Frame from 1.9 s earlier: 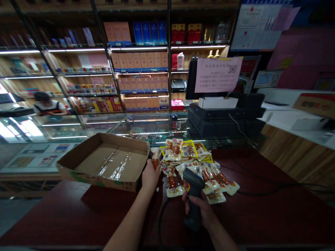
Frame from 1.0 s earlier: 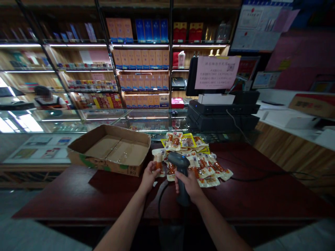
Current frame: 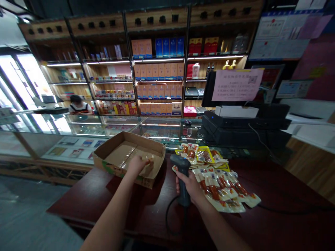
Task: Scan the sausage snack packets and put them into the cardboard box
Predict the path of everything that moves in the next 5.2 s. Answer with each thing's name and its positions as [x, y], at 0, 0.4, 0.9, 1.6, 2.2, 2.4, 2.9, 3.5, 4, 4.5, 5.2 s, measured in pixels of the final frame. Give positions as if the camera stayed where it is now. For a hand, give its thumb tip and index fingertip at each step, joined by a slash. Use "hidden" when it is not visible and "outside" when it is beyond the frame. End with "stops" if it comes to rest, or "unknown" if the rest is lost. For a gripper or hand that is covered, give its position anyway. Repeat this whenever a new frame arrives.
dark gray handheld barcode scanner: [183, 177] [188, 181] [208, 189] [208, 188] [202, 195] [198, 199] [198, 200] [190, 188] [189, 183] [205, 193] [201, 201]
white-edged sausage packet: [147, 165] [153, 171] stops
white-edged sausage packet: [190, 151] [190, 151] [190, 151] [188, 155] [181, 165] [177, 163] [178, 168] [163, 155] [159, 160] [154, 169] [154, 169]
white-edged sausage packet: hidden hidden hidden hidden hidden hidden hidden [176, 182] [176, 182] [179, 175] [175, 171]
left hand: [148, 159]/[146, 161] [149, 161]/[146, 162] [184, 153]/[180, 153] [178, 152]/[178, 154] [181, 178]/[177, 162] [179, 177]/[174, 160] [179, 175]/[176, 162] [162, 162]/[159, 154] [161, 163]/[163, 156] [178, 181]/[176, 175] [176, 179]/[174, 178]
right hand: [176, 170]/[177, 172] [181, 174]/[181, 175] [204, 185]/[202, 185] [204, 186]/[202, 186] [198, 193]/[195, 190] [194, 198]/[193, 194] [193, 198]/[192, 195] [185, 186]/[184, 184] [184, 181]/[182, 179] [201, 191]/[198, 186] [198, 203]/[194, 196]

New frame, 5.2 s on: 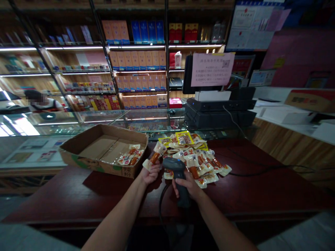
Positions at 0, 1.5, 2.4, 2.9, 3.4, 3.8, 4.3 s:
dark gray handheld barcode scanner: [179, 178] [167, 166] [202, 167] [199, 168] [199, 169] [193, 173] [192, 176]
white-edged sausage packet: [155, 156] [130, 144] [136, 148] stops
yellow snack packet: [184, 138] [184, 138] [184, 138] [186, 139] [177, 142] [169, 144] [169, 144]
left hand: [157, 163]/[155, 163] [131, 146]/[128, 149] [181, 139]/[176, 141] [184, 141]/[176, 141] unknown
right hand: [176, 179]/[173, 175] [161, 165]/[160, 161] [197, 166]/[196, 165] [195, 166]/[194, 167] [194, 166]/[193, 165] [189, 173]/[187, 175] [187, 174]/[185, 172]

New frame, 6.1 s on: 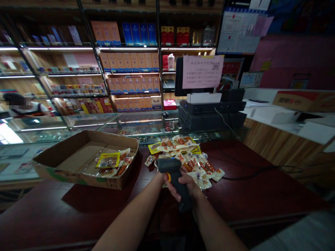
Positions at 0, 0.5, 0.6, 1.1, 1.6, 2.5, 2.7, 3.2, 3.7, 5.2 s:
dark gray handheld barcode scanner: [175, 180] [173, 183] [175, 182] [208, 168] [237, 171] [202, 192] [185, 180] [194, 197] [194, 197] [193, 184]
white-edged sausage packet: [201, 181] [201, 181] [201, 181] [213, 211] [222, 205] [188, 188] [170, 180] [162, 171] [164, 168] [122, 157]
white-edged sausage packet: hidden hidden hidden [190, 193] [174, 200] [174, 200] [174, 200] [174, 200] [174, 200] [170, 202]
right hand: [181, 180]/[167, 178] [179, 183]/[166, 183] [183, 182]/[167, 183] [215, 167]/[198, 167] [237, 169]/[228, 166] [199, 187]/[195, 188] [183, 174]/[181, 176] [188, 193]/[187, 198] [188, 193]/[187, 194] [189, 181]/[187, 179]

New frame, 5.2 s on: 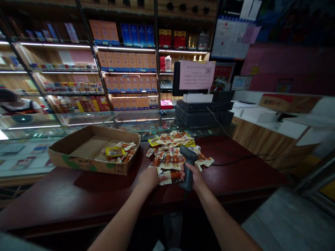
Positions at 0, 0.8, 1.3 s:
dark gray handheld barcode scanner: [188, 165] [185, 174] [183, 173]
white-edged sausage packet: [171, 176] [168, 159] [166, 159]
left hand: [164, 177]/[155, 176] [163, 157]/[162, 156] [164, 159]/[164, 159]
right hand: [186, 163]/[183, 163] [181, 172]/[178, 170] [178, 172]/[176, 171]

